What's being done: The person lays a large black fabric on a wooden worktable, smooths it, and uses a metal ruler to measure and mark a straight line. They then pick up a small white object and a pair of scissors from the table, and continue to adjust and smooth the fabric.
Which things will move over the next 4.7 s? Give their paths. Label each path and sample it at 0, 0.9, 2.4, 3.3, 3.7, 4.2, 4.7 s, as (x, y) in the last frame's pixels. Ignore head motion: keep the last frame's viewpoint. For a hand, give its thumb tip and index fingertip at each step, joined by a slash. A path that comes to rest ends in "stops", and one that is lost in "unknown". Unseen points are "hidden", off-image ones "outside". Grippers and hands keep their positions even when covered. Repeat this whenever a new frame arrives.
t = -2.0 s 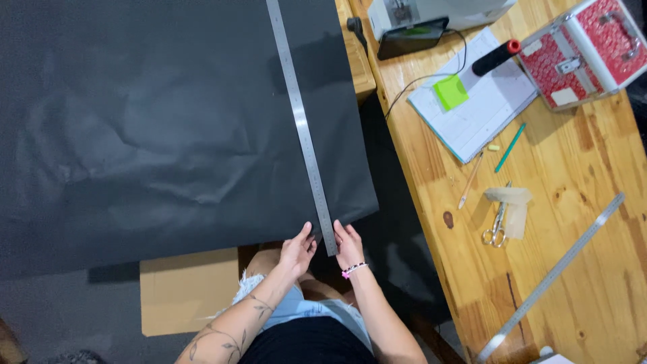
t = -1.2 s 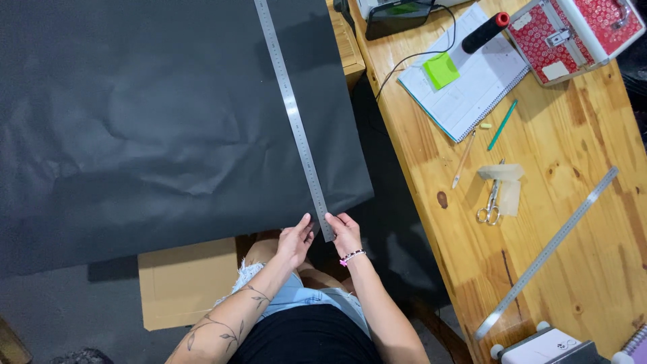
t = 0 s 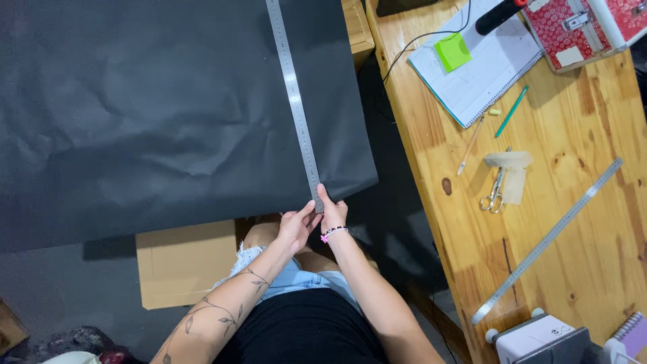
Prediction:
long metal ruler: (294, 101) (290, 85) (293, 108) (291, 98) stops
large black fabric: (177, 96) (157, 88) (172, 107) (167, 98) stops
right hand: (316, 183)/(323, 187) (321, 207)/(326, 201) stops

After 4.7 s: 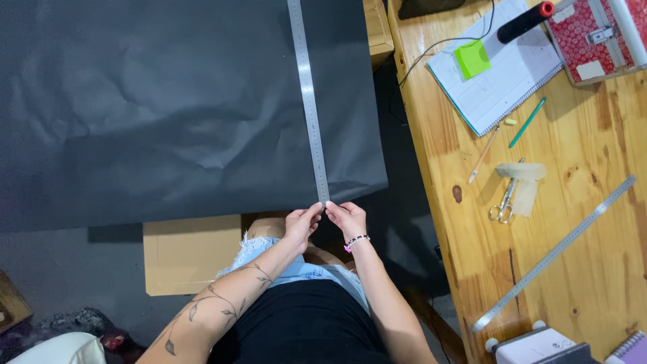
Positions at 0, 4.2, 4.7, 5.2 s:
long metal ruler: (308, 99) outside (304, 13) (310, 29)
large black fabric: (187, 91) (133, 4) stops
left hand: (323, 204)/(316, 211) (305, 24)/outside (304, 135)/(302, 111) (287, 175)/(285, 159)
right hand: (326, 204)/(332, 202) (329, 211)/(330, 219) (328, 200)/(330, 207) (333, 194)/(339, 187)

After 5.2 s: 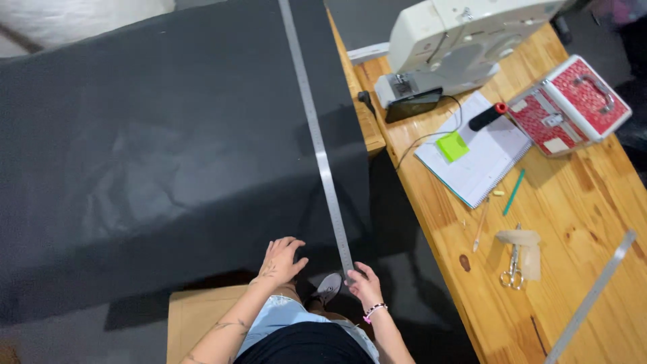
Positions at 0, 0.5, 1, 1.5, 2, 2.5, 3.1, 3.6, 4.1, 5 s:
long metal ruler: (317, 140) (312, 135) (390, 145) (631, 295) (569, 312) (542, 300) (549, 287) stops
left hand: (306, 259)/(303, 244) (323, 263)/(318, 250) (402, 171)/(390, 151) (549, 353)/(562, 322) (399, 290)/(403, 278) (368, 290)/(372, 283) (372, 290)/(374, 284) (350, 277)/(351, 269) (334, 262)/(336, 254) (325, 249)/(327, 242)
right hand: (349, 272)/(354, 264) (317, 202)/(324, 203) (399, 278)/(403, 280) (550, 339)/(584, 340) (557, 314)/(572, 310) (530, 307)/(543, 296) (474, 281)/(476, 274) (448, 254)/(446, 250) (458, 248)/(460, 245) (464, 229)/(467, 230)

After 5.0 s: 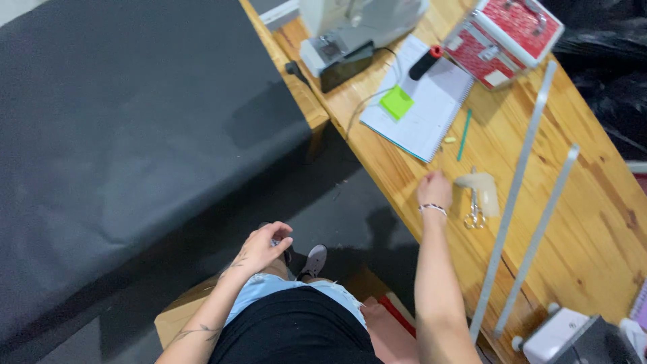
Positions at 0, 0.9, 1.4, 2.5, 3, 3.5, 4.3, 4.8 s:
large black fabric: (136, 136) (49, 128) (73, 107) (80, 56) (92, 77) (97, 96) (103, 118) (122, 112)
left hand: (290, 241)/(291, 232) (222, 158)/(208, 139) (203, 122)/(187, 101) (231, 108)/(208, 80) (191, 163)/(166, 143) (178, 172)/(147, 157) (155, 215)/(121, 208) (244, 122)/(226, 98)
right hand: (425, 178)/(427, 179) (441, 189)/(445, 189) (436, 181)/(440, 175) (346, 134)/(346, 133) (291, 122)/(291, 122) (288, 134)/(285, 131) (305, 153)/(303, 150) (307, 154)/(305, 151)

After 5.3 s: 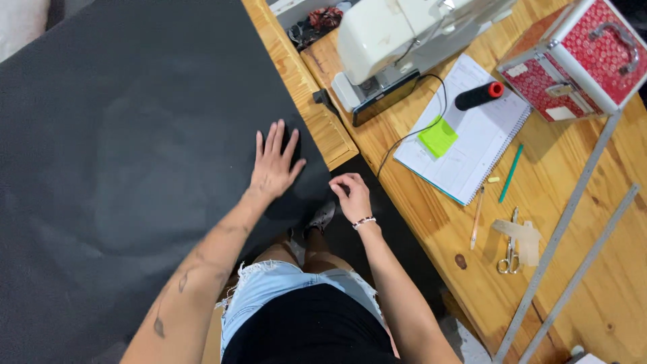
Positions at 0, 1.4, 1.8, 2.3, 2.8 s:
large black fabric: (142, 167) (133, 174) (111, 186) (62, 231) (92, 250)
left hand: (306, 161)/(297, 131) (306, 187)/(304, 158) (252, 203)/(256, 198) (152, 293)/(165, 295) (141, 327)/(155, 304)
right hand: (332, 185)/(331, 182) (306, 160)/(318, 158) (295, 166)/(319, 148) (323, 212)/(322, 202) (355, 198)/(362, 181)

